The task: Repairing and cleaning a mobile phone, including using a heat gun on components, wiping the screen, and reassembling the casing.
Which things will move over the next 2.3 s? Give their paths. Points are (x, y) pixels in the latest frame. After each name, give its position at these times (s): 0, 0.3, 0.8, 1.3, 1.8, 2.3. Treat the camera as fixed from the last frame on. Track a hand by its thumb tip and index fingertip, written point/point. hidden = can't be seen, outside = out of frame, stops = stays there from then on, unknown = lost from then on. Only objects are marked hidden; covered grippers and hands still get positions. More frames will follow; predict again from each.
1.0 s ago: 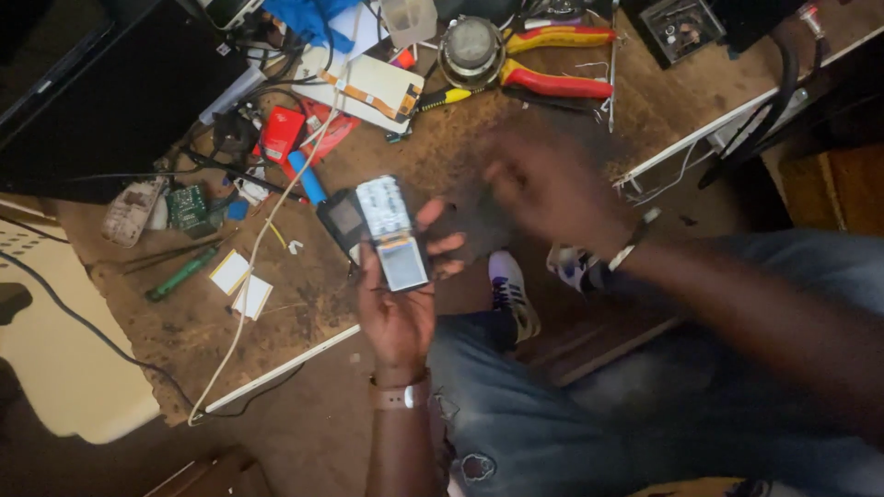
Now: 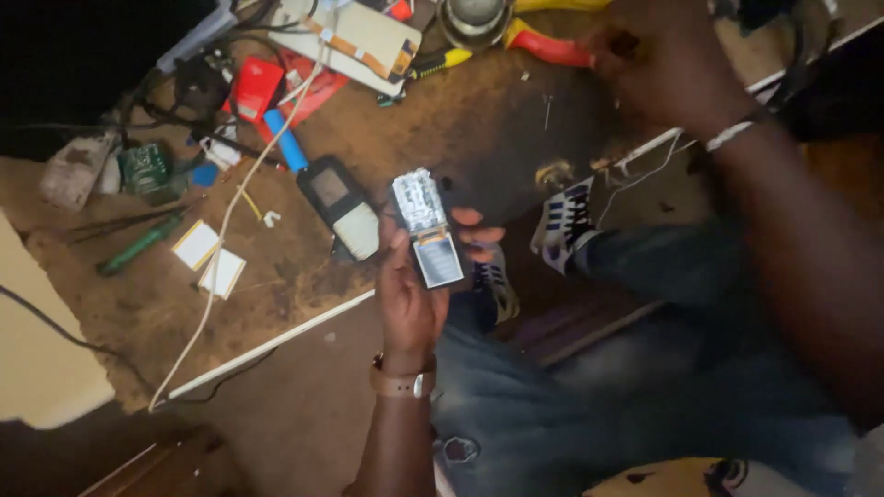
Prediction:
opened mobile phone with exposed board and screen: (427, 229) (421, 226) (433, 228) (434, 230) (441, 230) (446, 233)
small black screwdriver: (558, 66) (558, 66) (619, 78) (483, 204) stops
left hand: (402, 234)/(427, 197) (392, 234)/(415, 199) (399, 229)/(445, 204) (401, 224)/(440, 199) (409, 223)/(446, 203) (415, 220)/(460, 201)
right hand: (598, 50)/(606, 57) (677, 88)/(674, 56) (625, 96)/(635, 70) (504, 208)/(487, 194) (504, 206)/(480, 191) (506, 207)/(482, 204)

